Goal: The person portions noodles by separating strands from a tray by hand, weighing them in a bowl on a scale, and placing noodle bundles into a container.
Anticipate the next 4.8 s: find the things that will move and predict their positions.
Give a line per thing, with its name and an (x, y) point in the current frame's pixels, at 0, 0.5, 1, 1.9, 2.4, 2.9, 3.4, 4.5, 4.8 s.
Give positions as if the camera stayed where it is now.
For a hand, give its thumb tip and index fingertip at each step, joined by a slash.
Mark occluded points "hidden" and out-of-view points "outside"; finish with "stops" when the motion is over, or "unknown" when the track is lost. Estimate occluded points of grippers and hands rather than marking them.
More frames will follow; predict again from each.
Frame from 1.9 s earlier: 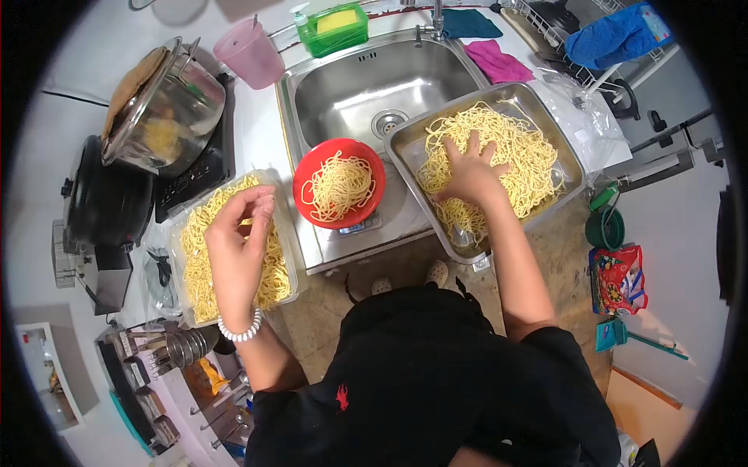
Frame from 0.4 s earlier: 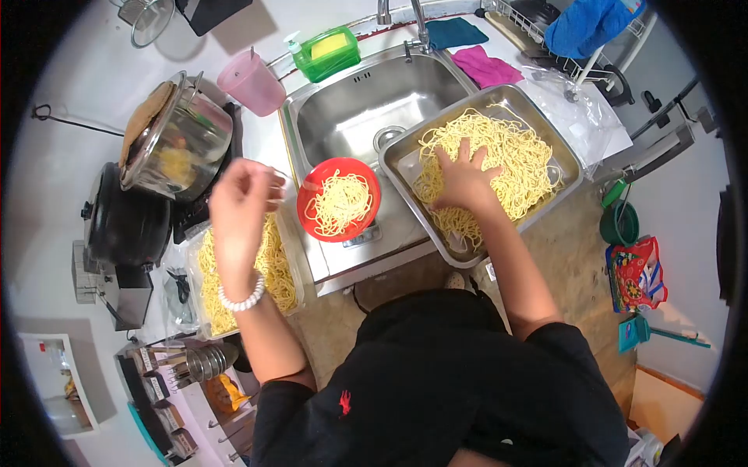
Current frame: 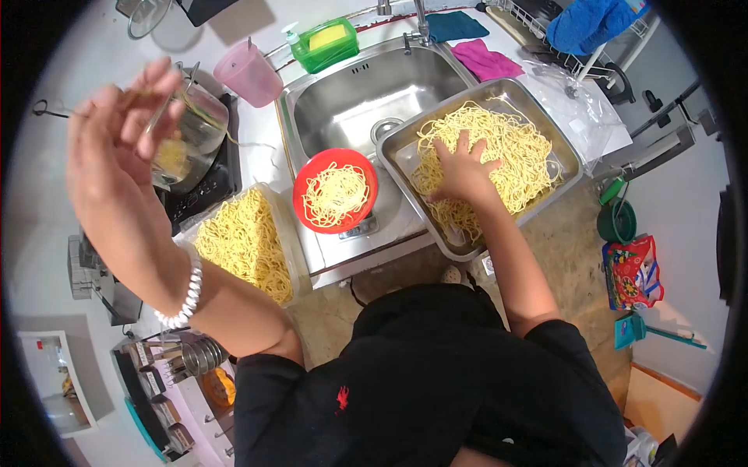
bundle of yellow noodles: (335, 194) (335, 194) (343, 190) (335, 195) (354, 188) (245, 198) (203, 279) (195, 268) (203, 263)
pinch of noodle strands: (205, 114) (464, 152) hidden hidden hidden hidden hidden hidden hidden
left hand: (104, 93)/(128, 82) (513, 72)/(488, 51) (331, 207)/(329, 166) (337, 191)/(312, 180) (354, 195)/(345, 179) (256, 201)/(255, 180) (207, 286)/(210, 271) (212, 279)/(199, 262) (223, 290)/(202, 273)

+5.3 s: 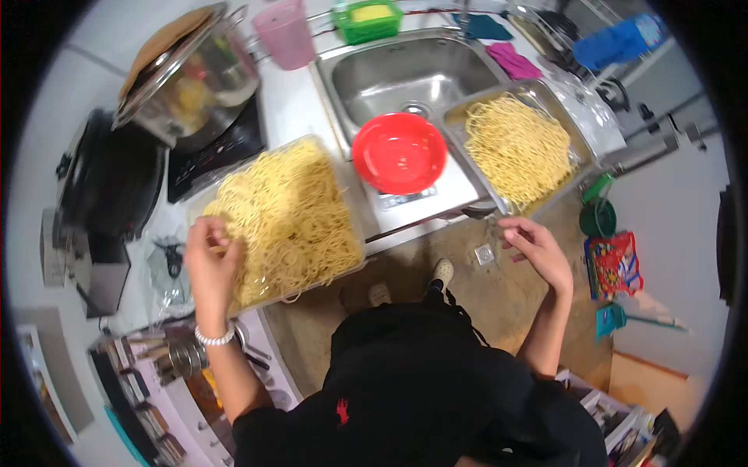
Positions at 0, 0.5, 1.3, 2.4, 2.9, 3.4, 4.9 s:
bundle of yellow noodles: hidden hidden (592, 123) (618, 79) (566, 116) (589, 103) (608, 63)
left hand: (230, 239)/(225, 232) (504, 199)/(526, 163) (580, 117)/(596, 107) (629, 72)/(625, 62) (568, 120)/(567, 104) (596, 95)/(594, 92) (615, 41)/(615, 38)
right hand: (507, 232)/(501, 226) (551, 225)/(543, 221) (591, 224)/(584, 220) (571, 192)/(563, 189) (570, 202)/(565, 199) (567, 211)/(562, 208) (562, 216)/(556, 215)

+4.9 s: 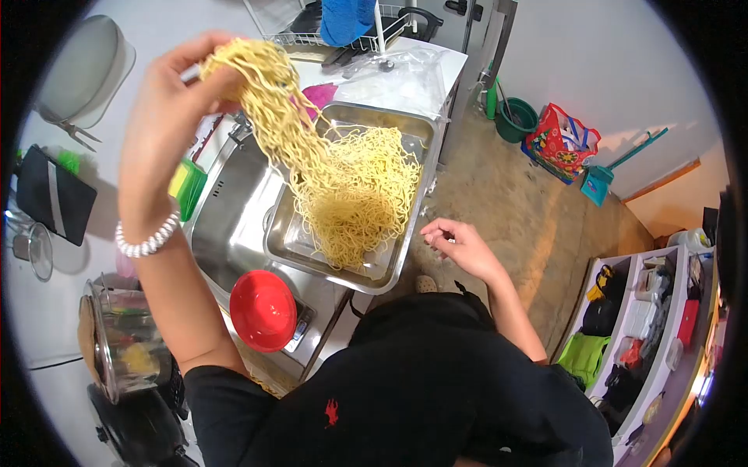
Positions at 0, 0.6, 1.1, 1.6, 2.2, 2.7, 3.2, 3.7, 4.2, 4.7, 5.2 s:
bundle of yellow noodles: (269, 99) (309, 121) (332, 135) (239, 64) (356, 205) (281, 104) (208, 129) (131, 287) (267, 316) stops
left hand: (237, 70)/(249, 52) (328, 149)/(323, 118) (325, 128)/(328, 116) unknown
right hand: (428, 238)/(424, 237) (429, 239)/(424, 237) (433, 240)/(428, 238) (422, 212)/(416, 210) (449, 223)/(450, 184) (368, 207)/(383, 137) (304, 218)/(298, 179) (318, 236)/(310, 201) (318, 236)/(310, 200) unknown

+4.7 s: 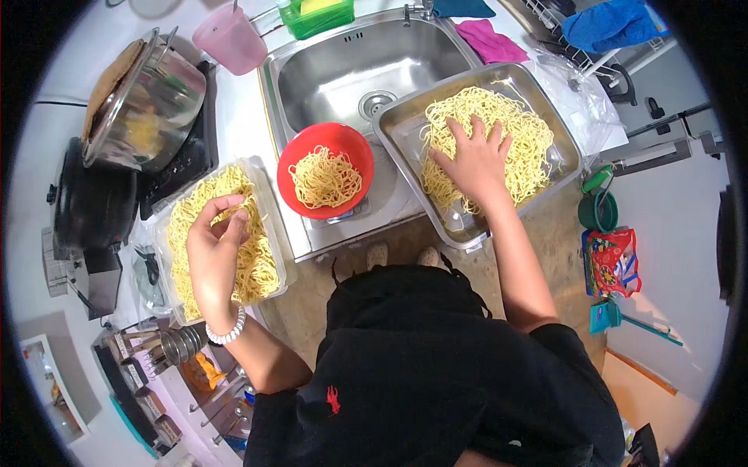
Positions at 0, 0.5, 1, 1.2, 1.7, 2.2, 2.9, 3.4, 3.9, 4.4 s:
pinch of noodle strands: hidden hidden hidden hidden (282, 142) (191, 63) hidden hidden hidden hidden
pinch of noodle strands: hidden hidden hidden hidden hidden hidden hidden hidden (307, 155) (191, 71)
left hand: (241, 212)/(241, 198) (242, 209)/(243, 197) (281, 176)/(280, 169) (304, 169)/(302, 160) (252, 122)/(258, 123) (89, 47)/(112, 28) (485, 77)/(489, 61) (290, 179)/(289, 174) (299, 160)/(295, 167) (111, 75)/(133, 60)

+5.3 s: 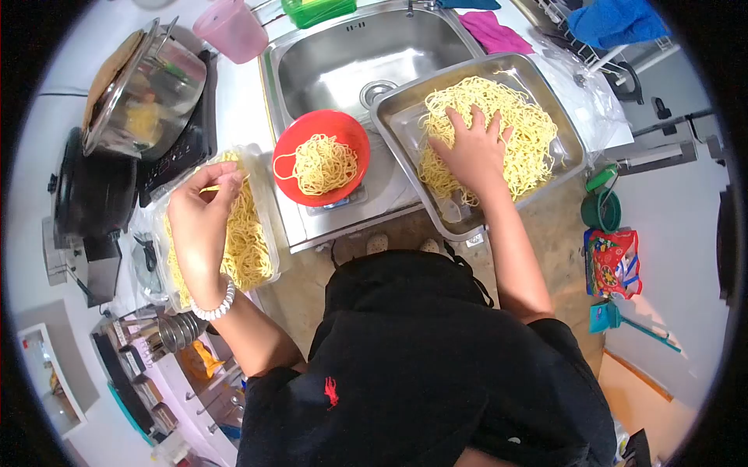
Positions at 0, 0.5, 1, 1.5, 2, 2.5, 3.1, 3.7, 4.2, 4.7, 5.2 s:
single noodle strand: hidden hidden hidden hidden (539, 73) outside hidden hidden hidden hidden hidden
left hand: (235, 176)/(232, 169) (243, 186)/(240, 179) (314, 164)/(297, 141) (382, 136)/(373, 114) (356, 137)/(351, 124) (275, 148)/(274, 135) (212, 196)/(211, 186) (402, 182)/(406, 163) (455, 201)/(458, 183) (440, 237)/(440, 220) (370, 266)/(370, 245)

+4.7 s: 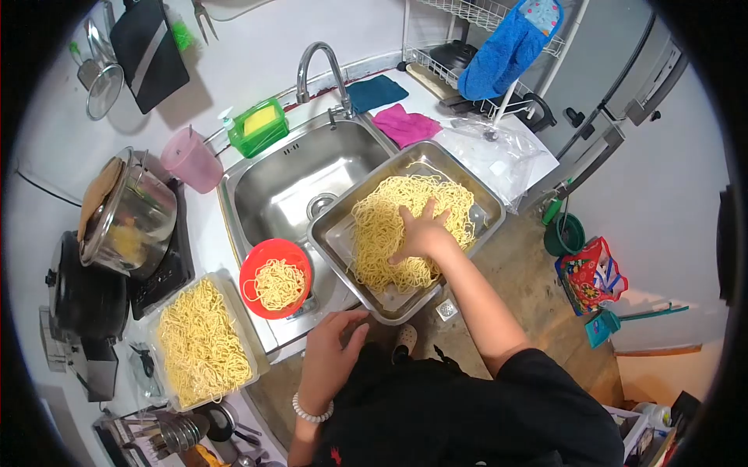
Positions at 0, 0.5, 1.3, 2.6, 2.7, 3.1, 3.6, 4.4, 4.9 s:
single noodle strand: hidden hidden hidden hidden (378, 233) (338, 206) hidden hidden hidden
left hand: (365, 327)/(364, 314) (317, 357)/(315, 342) (259, 396)/(256, 383) (377, 240)/(374, 239) (378, 225)/(372, 225) (349, 142)/(353, 151) (237, 265)/(233, 260) (267, 272)/(251, 268) (280, 274)/(279, 264)
right hand: (392, 267)/(407, 207) (392, 264)/(405, 206) (393, 259)/(408, 198) (390, 266)/(408, 208) (390, 264)/(409, 210) (394, 248)/(411, 212) stops

